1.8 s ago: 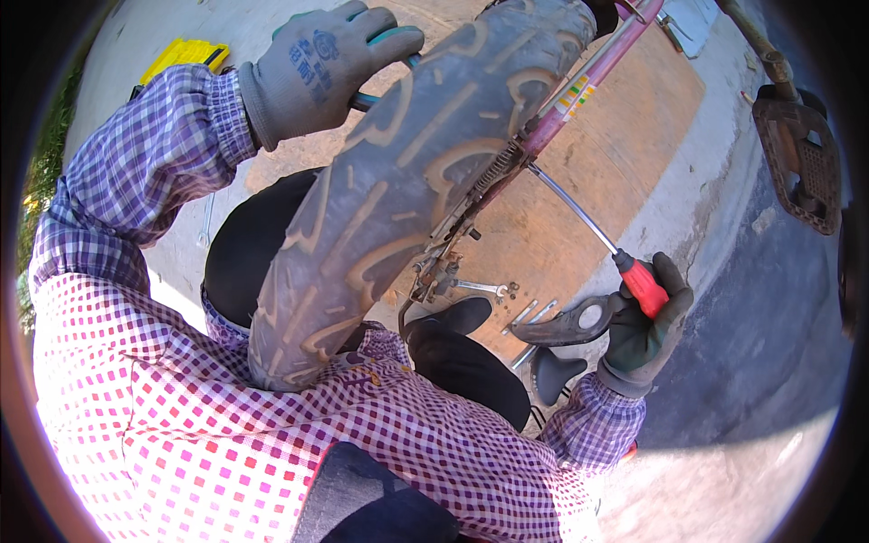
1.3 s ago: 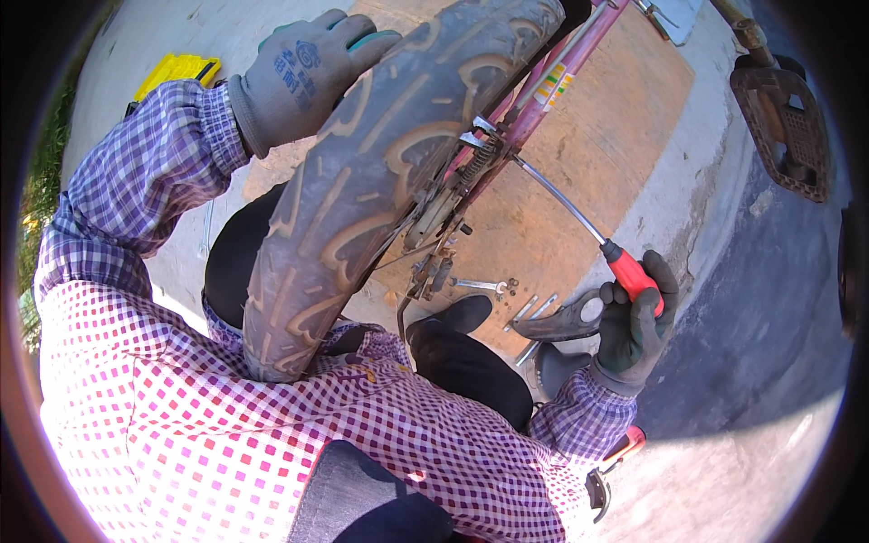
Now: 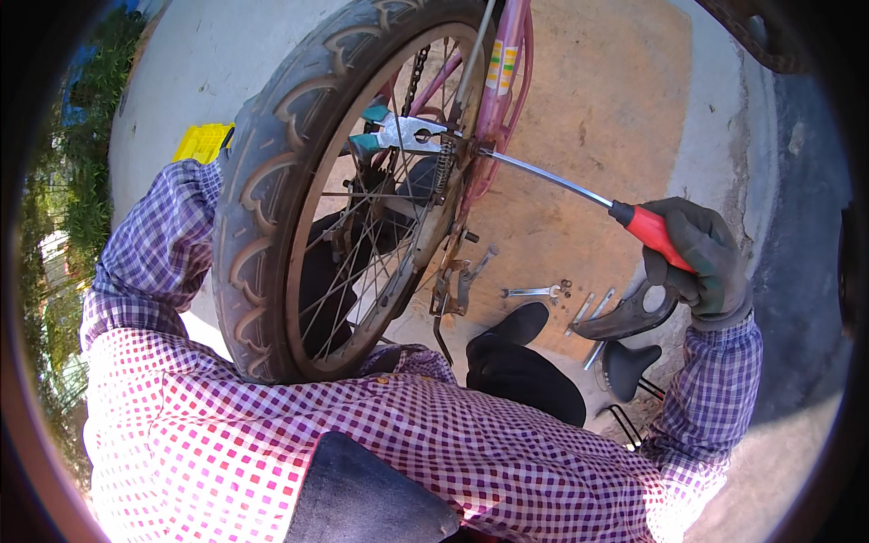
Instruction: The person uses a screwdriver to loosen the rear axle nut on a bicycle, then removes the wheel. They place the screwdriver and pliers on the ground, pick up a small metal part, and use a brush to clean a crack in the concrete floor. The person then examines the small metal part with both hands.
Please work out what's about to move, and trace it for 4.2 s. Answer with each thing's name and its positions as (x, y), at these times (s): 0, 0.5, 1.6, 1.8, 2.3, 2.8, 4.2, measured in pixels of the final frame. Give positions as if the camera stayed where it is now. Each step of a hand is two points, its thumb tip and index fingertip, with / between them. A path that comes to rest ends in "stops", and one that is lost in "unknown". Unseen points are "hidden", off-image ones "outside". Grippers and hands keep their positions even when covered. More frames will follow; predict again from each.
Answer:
red-handled screwdriver: (615, 209) (625, 215) (490, 183) (431, 208) (418, 210) (425, 229) (441, 455)
green-handled pliers: (380, 133) (383, 130) (307, 130) (286, 144) (234, 153) (234, 158) (105, 303)
left hand: (263, 124)/(287, 105) (263, 119)/(283, 104) (254, 130)/(255, 98) (245, 144)/(241, 106) (241, 158)/(234, 116) (221, 166)/(228, 132) (98, 315)/(72, 290)
right hand: (675, 218)/(642, 221) (659, 258)/(673, 206) (538, 172)/(532, 164) (450, 212)/(459, 213) (440, 238)/(452, 194) (429, 256)/(442, 216) (449, 505)/(468, 445)

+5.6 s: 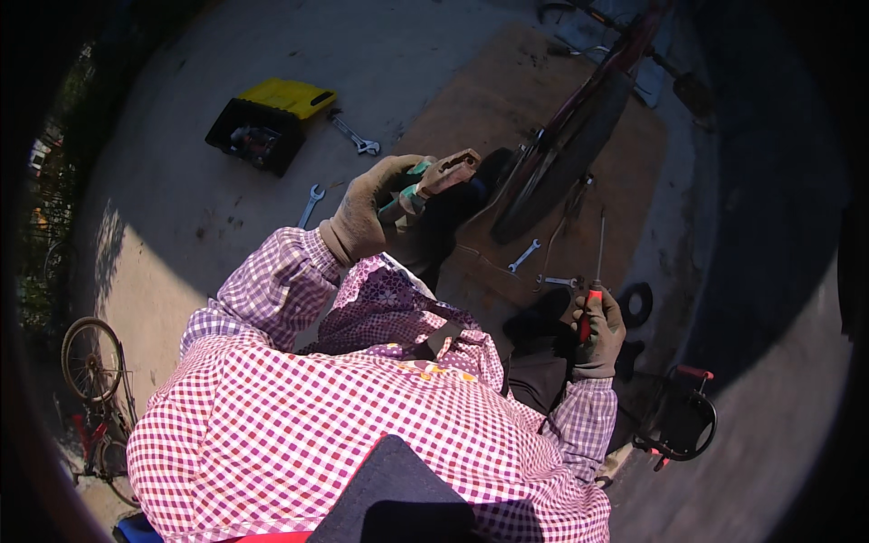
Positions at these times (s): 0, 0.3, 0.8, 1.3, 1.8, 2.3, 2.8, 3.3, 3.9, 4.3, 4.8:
red-handled screwdriver: (596, 282) (609, 288) (605, 286) (599, 281) (649, 295) (693, 307) (701, 320) (659, 211) (480, 63) (519, 64) (544, 91)
green-handled pliers: (418, 190) (445, 215) (472, 240) (469, 234) (566, 240) (649, 295) (686, 281) (642, 147) (450, 30) (480, 32) (500, 47)
left hand: (424, 208)/(428, 164) (451, 257)/(460, 210) (464, 296)/(488, 257) (449, 285)/(470, 271) (539, 286)/(550, 280) (645, 334)/(639, 318) (683, 315)/(672, 302) (643, 164)/(638, 168) (454, 41)/(456, 45) (480, 42)/(481, 48) (501, 58)/(501, 63)
right hand: (595, 302)/(597, 288) (608, 300)/(609, 291) (608, 296)/(607, 287) (601, 296)/(601, 285) (651, 304)/(648, 299) (696, 310)/(690, 308) (705, 324)/(698, 321) (660, 219)/(654, 219) (474, 66)/(481, 62) (519, 67)/(517, 70) (533, 100)/(538, 97)

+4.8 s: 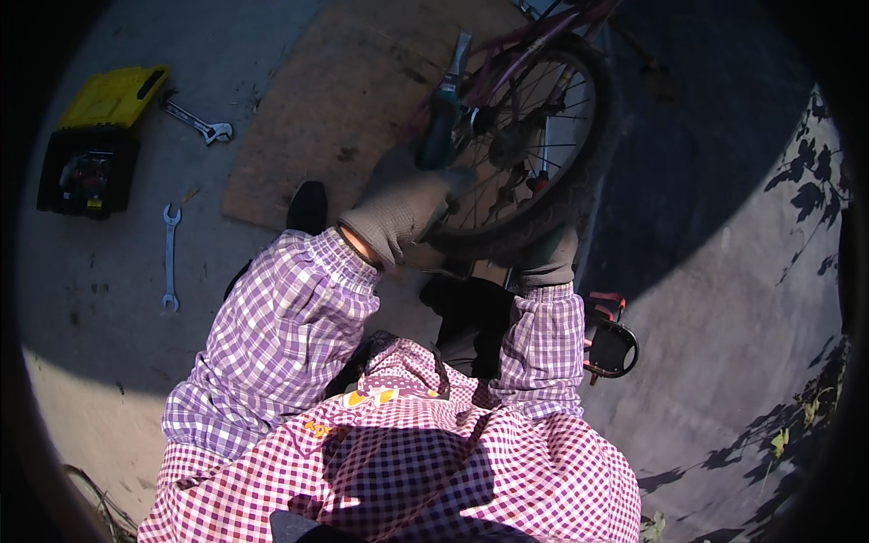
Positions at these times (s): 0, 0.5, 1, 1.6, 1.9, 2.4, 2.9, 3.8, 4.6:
red-handled screwdriver: (543, 175) (498, 224) (561, 221) (587, 238) (637, 233) (686, 222) (691, 226) (685, 228) (651, 193)
green-handled pliers: (445, 98) (369, 93) (480, 110) (516, 285) (573, 242) (616, 197) (621, 196) (688, 226) (658, 149)
left hand: (469, 167)/(459, 164) (388, 166)/(383, 161) (462, 185)/(453, 170) (517, 325)/(507, 313) (580, 266)/(573, 267) (619, 211)/(614, 211) (623, 208)/(620, 207) (691, 241)/(684, 232) (659, 157)/(654, 144)
right hand: (522, 208)/(529, 189) (489, 222)/(493, 204) (550, 219)/(563, 199) (590, 246)/(583, 237) (640, 238)/(632, 233) (688, 227)/(682, 222) (694, 232)/(686, 226) (687, 231)/(682, 230) (653, 193)/(646, 194)

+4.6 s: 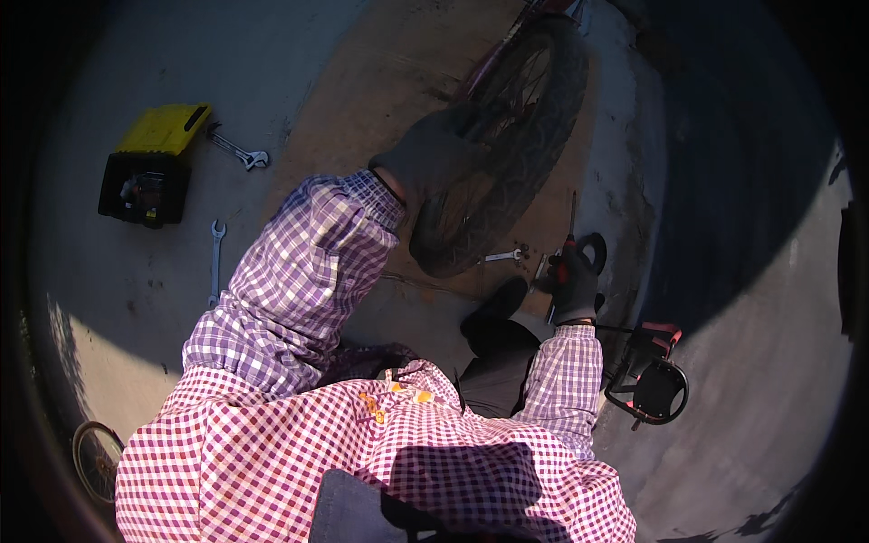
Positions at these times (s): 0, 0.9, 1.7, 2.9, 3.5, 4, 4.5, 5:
red-handled screwdriver: (569, 244) (502, 206) (501, 209) (501, 203) (499, 206) (626, 214) (631, 243) (633, 232)
green-handled pliers: (489, 119) (422, 106) (412, 115) (411, 117) (430, 125) (555, 130) (559, 138) (571, 99)
left hand: (477, 152)/(477, 107) (397, 127)/(408, 114) (389, 128)/(383, 136) (397, 150)/(411, 127) (396, 162)/(407, 145) (512, 150)/(527, 127) (495, 151)/(494, 122) (509, 132)/(506, 104)
right hand: (569, 246)/(561, 244) (531, 247)/(546, 233) (532, 248)/(546, 237) (532, 248)/(544, 238) (529, 247)/(541, 238) (597, 230)/(596, 228) (600, 249)/(601, 246) (616, 227)/(620, 226)

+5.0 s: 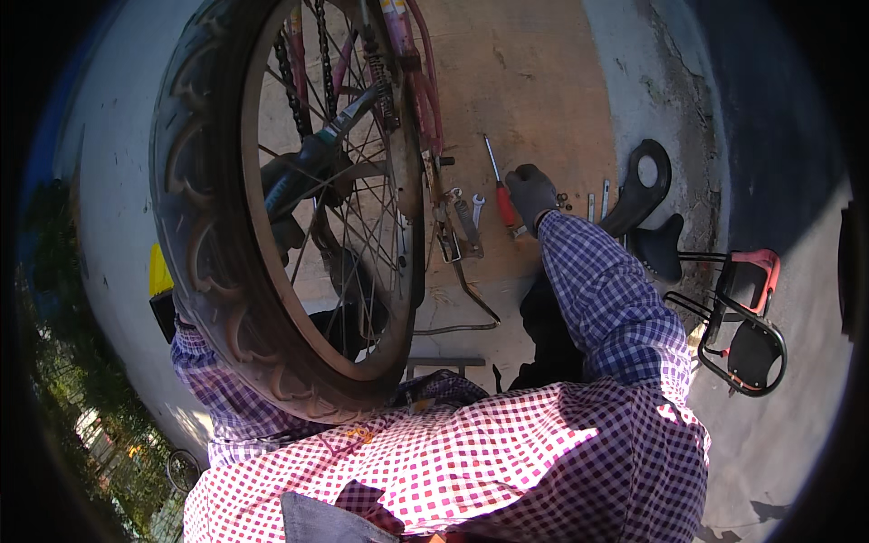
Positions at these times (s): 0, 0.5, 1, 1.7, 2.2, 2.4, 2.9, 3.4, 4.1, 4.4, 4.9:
green-handled pliers: (323, 140) (354, 150) (362, 148) (278, 211) (240, 161) (215, 165) (377, 209) (375, 221) (375, 221) (393, 250) (473, 124)
small rusty bolt: hidden (450, 63) (439, 72) (497, 77) (538, 85) (553, 88) (588, 109) (568, 124) hidden hidden hidden
left hand: (282, 232)/(278, 195) (292, 240)/(290, 190) (295, 256)/(304, 211) (274, 259)/(295, 181) (228, 225)/(232, 179) (212, 222)/(216, 178) (355, 270)/(365, 211) (363, 270)/(365, 224) (376, 243)/(375, 224) (398, 264)/(395, 242) (476, 132)/(473, 135)
right hand: (508, 171)/(516, 164) (465, 68)/(458, 53) (457, 81)/(450, 66) (539, 61)/(528, 45) (570, 106)/(561, 87) (580, 118)/(572, 97) (603, 122)/(594, 113) (586, 123)/(568, 121) (568, 139)/(561, 131) (563, 135)/(553, 125) (484, 60)/(481, 60)

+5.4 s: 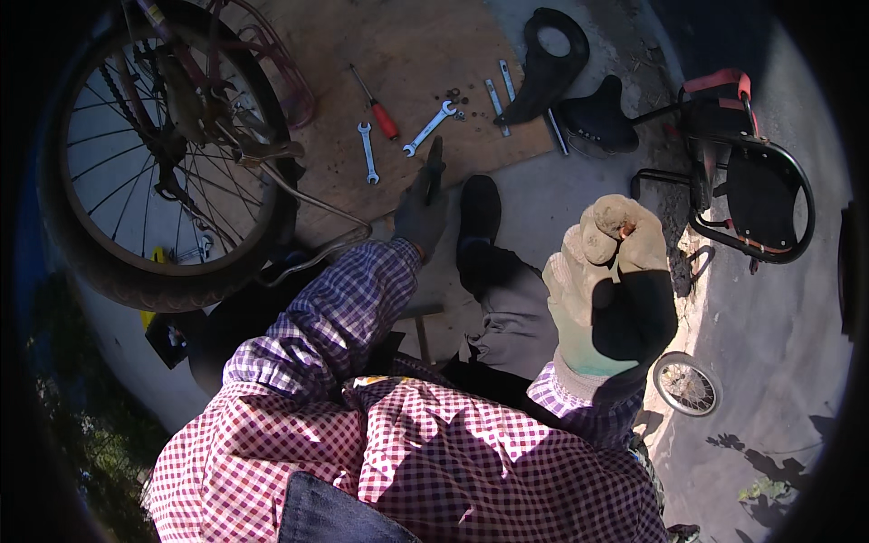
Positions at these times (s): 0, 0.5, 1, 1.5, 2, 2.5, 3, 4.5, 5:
green-handled pliers: (433, 172) (388, 108) (425, 130) stops
small rusty bolt: (625, 231) (597, 195) (578, 173) (563, 157) (575, 159) hidden hidden hidden hidden
left hand: (444, 192)/(434, 167) (413, 132)/(383, 113) (507, 175)/(505, 153) (504, 224)/(506, 203) (466, 208)/(463, 203) (479, 127)/(481, 117) (429, 80)/(423, 67) (428, 65)/(421, 56) (527, 36)/(527, 37)
right hand: (621, 254)/(606, 232) (643, 245)/(586, 222) (604, 211)/(599, 188) (567, 184)/(574, 159) (579, 174)/(586, 157) (621, 195)/(628, 166) (678, 319)/(680, 274) (696, 402)/(681, 343) (715, 353)/(703, 292)

